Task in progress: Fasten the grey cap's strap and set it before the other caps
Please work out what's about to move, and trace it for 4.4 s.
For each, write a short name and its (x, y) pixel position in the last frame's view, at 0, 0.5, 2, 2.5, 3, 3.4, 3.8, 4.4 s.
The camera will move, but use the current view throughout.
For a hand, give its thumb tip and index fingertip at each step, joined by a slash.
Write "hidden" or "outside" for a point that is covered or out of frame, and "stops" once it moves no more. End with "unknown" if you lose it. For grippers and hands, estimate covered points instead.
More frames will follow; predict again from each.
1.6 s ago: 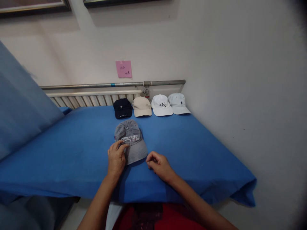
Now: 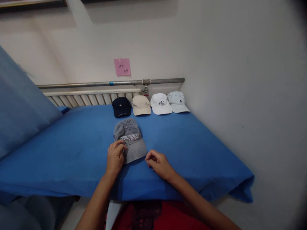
left hand: (121, 147)/(128, 147) (121, 147)/(129, 145) (121, 149)/(120, 145) stops
right hand: (147, 160)/(147, 161) (147, 160)/(147, 161) (121, 156)/(125, 160) (118, 155)/(120, 156) (119, 153)/(121, 156) (118, 153)/(120, 156) (118, 157)/(120, 160) (112, 160)/(114, 165)

